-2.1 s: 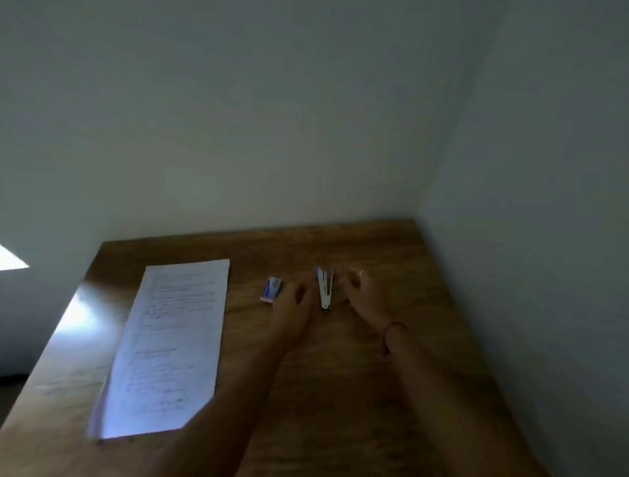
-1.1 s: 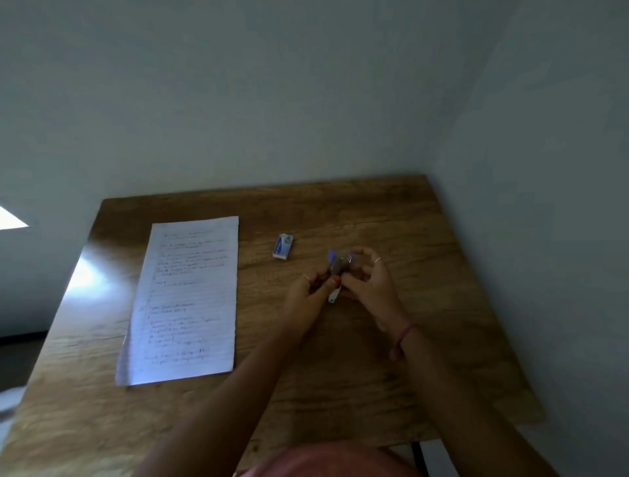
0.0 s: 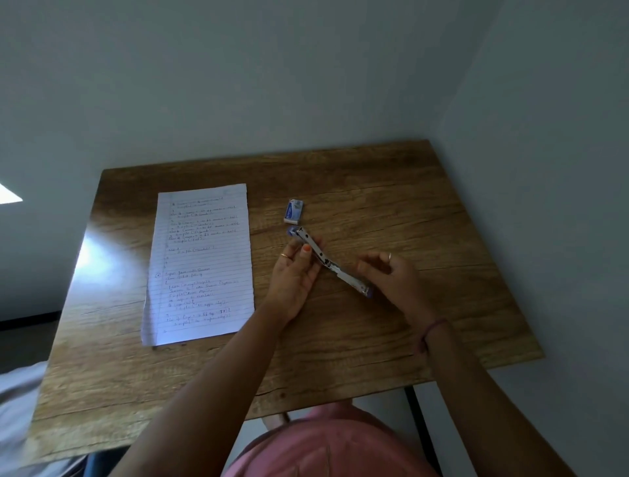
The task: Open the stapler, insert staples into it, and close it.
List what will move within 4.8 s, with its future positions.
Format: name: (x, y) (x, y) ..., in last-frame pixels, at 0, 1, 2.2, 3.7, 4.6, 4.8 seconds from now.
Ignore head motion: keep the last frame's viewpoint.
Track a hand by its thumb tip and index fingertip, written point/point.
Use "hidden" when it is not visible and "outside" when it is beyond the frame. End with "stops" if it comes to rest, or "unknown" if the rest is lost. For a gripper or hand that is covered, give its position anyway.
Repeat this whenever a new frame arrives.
metal stapler with blue tips: (329, 264) (328, 252) (321, 225) (337, 263) (347, 275) (350, 277)
left hand: (310, 250)/(310, 236) (323, 223)/(331, 213) (280, 220)/(287, 210) (333, 252)/(349, 252) (346, 268)/(358, 265) (347, 267)/(359, 269)
right hand: (352, 261)/(354, 254) (320, 226)/(327, 217) (366, 219)/(366, 205) (347, 215)/(326, 216) (345, 244)/(320, 244) (345, 247)/(320, 248)

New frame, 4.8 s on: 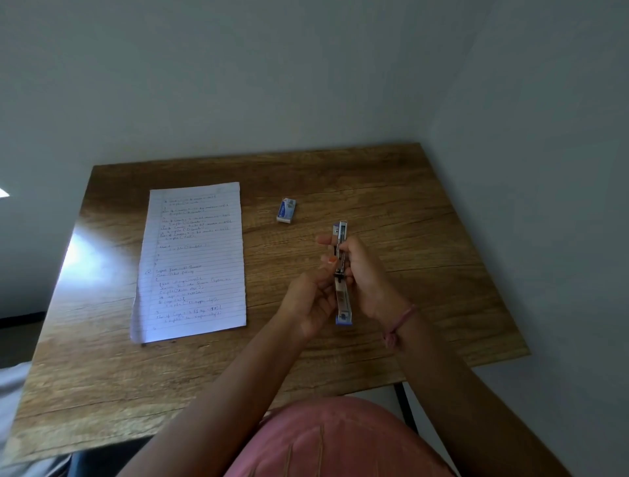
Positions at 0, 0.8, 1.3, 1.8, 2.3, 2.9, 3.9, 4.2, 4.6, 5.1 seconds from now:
metal stapler with blue tips: (341, 273) (351, 274) (356, 275) (357, 275) (352, 273) (353, 269) (337, 266) (337, 265) (327, 268) (323, 267)
left hand: (339, 264)/(350, 266) (348, 264)/(358, 265) (353, 266)/(364, 263) (352, 263)/(362, 263) (349, 262)/(358, 262) (352, 260)/(363, 259) (344, 249)/(359, 247) (345, 244)/(358, 244) (335, 247)/(349, 246) (330, 247)/(343, 246)
right hand: (337, 244)/(312, 245) (346, 239)/(327, 233) (357, 229)/(335, 234) (354, 230)/(334, 243) (349, 243)/(326, 247) (354, 241)/(347, 235) (360, 246)/(346, 239) (351, 244)/(344, 236) (332, 266)/(330, 258) (355, 242)/(349, 230)

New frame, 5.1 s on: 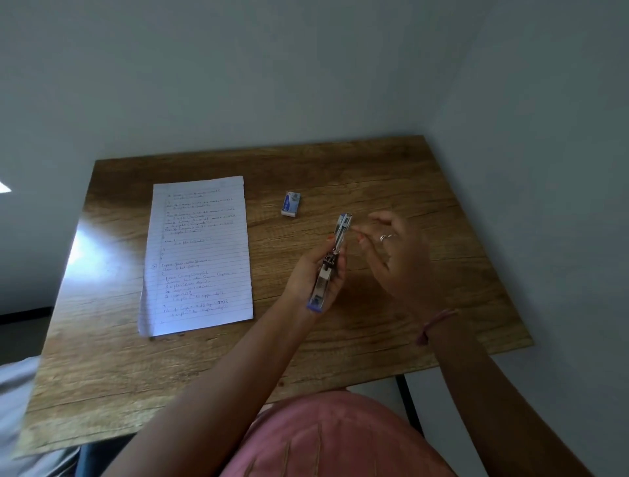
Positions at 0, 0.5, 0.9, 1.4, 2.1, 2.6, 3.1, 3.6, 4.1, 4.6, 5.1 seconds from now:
metal stapler with blue tips: (330, 261) (324, 266) (318, 266) (312, 259) (320, 244) (325, 253) (320, 237) (341, 189) (353, 195) stops
small blue and white staple box: (291, 204) (291, 204) (291, 204) (291, 204) (291, 204) (291, 204) (291, 204) (291, 204) (291, 204) (291, 205) (295, 216)
left hand: (337, 240)/(349, 239) (331, 248)/(342, 248) (326, 247)/(337, 247) (316, 252)/(319, 252) (322, 250)/(328, 233) (330, 248)/(335, 248) (318, 227)/(328, 230) (322, 182)/(339, 189) (302, 196)/(308, 188) (287, 205)/(278, 196) (300, 221)/(286, 206)
right hand: (362, 235)/(356, 223) (359, 239)/(350, 229) (355, 245)/(339, 238) (355, 246)/(349, 229) (355, 237)/(351, 220) (360, 225)/(354, 217) (357, 236)/(350, 218) (362, 219)/(372, 223) (370, 218)/(378, 226) (365, 225)/(380, 213) (351, 203)/(351, 197)

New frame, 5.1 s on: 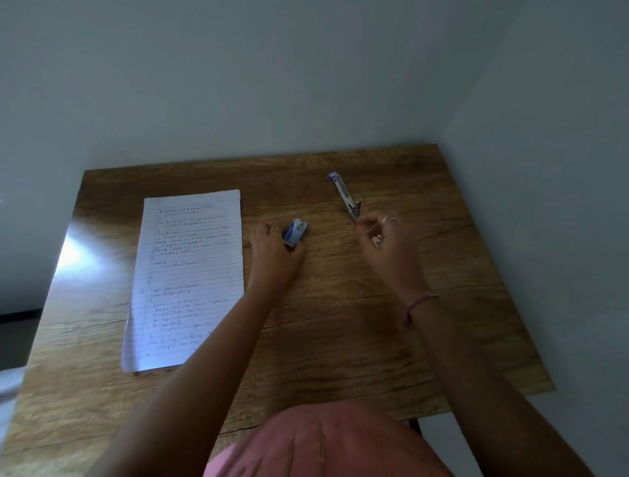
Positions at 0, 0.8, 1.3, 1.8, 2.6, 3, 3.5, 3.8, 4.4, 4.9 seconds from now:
small blue and white staple box: (295, 233) (297, 268) (301, 268) (301, 270) (303, 272) (298, 279) (298, 273) (294, 278) (302, 272) (303, 271)
left hand: (299, 242)/(285, 224) (299, 277)/(285, 259) (295, 286)/(284, 263) (294, 294)/(282, 267) stops
right hand: (354, 227)/(355, 219) (298, 264)/(303, 257) (307, 257)/(311, 254) (353, 272)/(352, 268) (334, 281)/(331, 274) (292, 276)/(289, 269) (296, 274)/(299, 268) (287, 273)/(299, 270) (307, 268)/(311, 271) (346, 287)/(350, 289)

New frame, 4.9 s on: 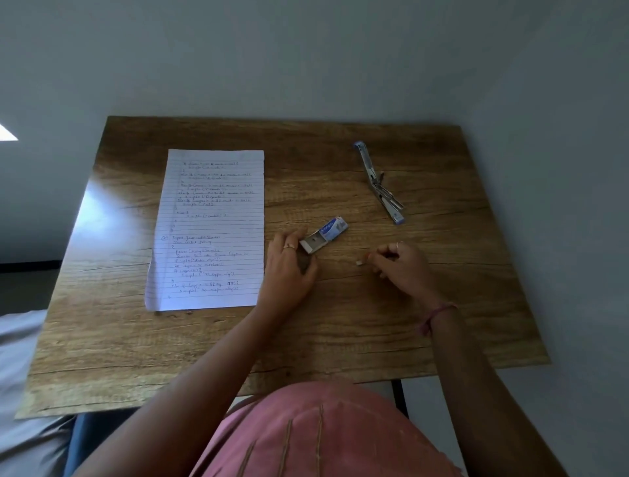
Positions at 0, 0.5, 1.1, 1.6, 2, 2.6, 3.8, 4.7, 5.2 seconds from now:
metal stapler with blue tips: (378, 186) (378, 186) (378, 186) (378, 186) (378, 186) (378, 186) (381, 186) (367, 233) (350, 263)
small blue and white staple box: (324, 234) (325, 235) (322, 236) (319, 235) (311, 213) (306, 205) stops
short strip of staples: (359, 263) (359, 263) (359, 263) (359, 263) (359, 263) (373, 248) hidden hidden hidden
left hand: (314, 255)/(303, 226) (315, 260)/(294, 221) (312, 257)/(296, 222) (312, 250)/(290, 219) (319, 221)/(295, 207) (342, 245)/(338, 228) (372, 212)/(369, 206) (368, 235)/(358, 212) (348, 270)/(349, 246)
right hand: (365, 252)/(369, 254) (373, 250)/(367, 242) (354, 233)/(338, 222) (351, 238)/(337, 225) (372, 262)/(363, 243) (374, 250)/(374, 243) (408, 224)/(413, 207) (403, 237)/(404, 221) (389, 263)/(385, 243)

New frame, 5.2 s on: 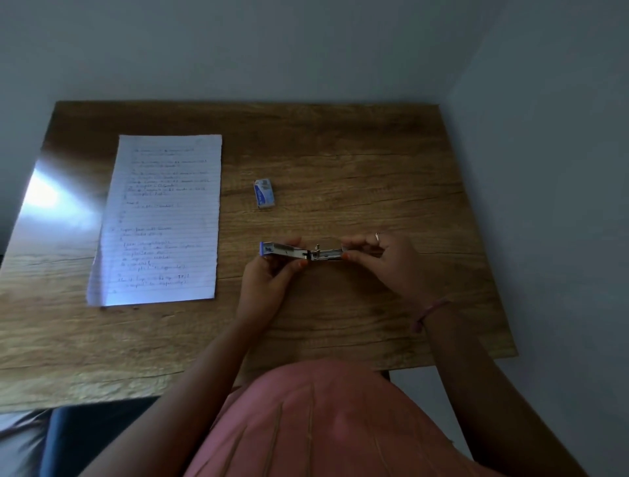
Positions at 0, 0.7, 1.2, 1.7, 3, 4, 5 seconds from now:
left hand: (301, 262)/(301, 237) (302, 262)/(300, 238) (301, 266)/(301, 240) (296, 262)/(294, 234) (291, 257)/(279, 220) (297, 260)/(296, 235) (309, 257)/(318, 241)
right hand: (345, 254)/(340, 233) (333, 257)/(328, 246) (336, 259)/(330, 246) (355, 260)/(336, 242) (321, 231)/(304, 242) (335, 266)/(339, 244) (343, 254)/(339, 235)

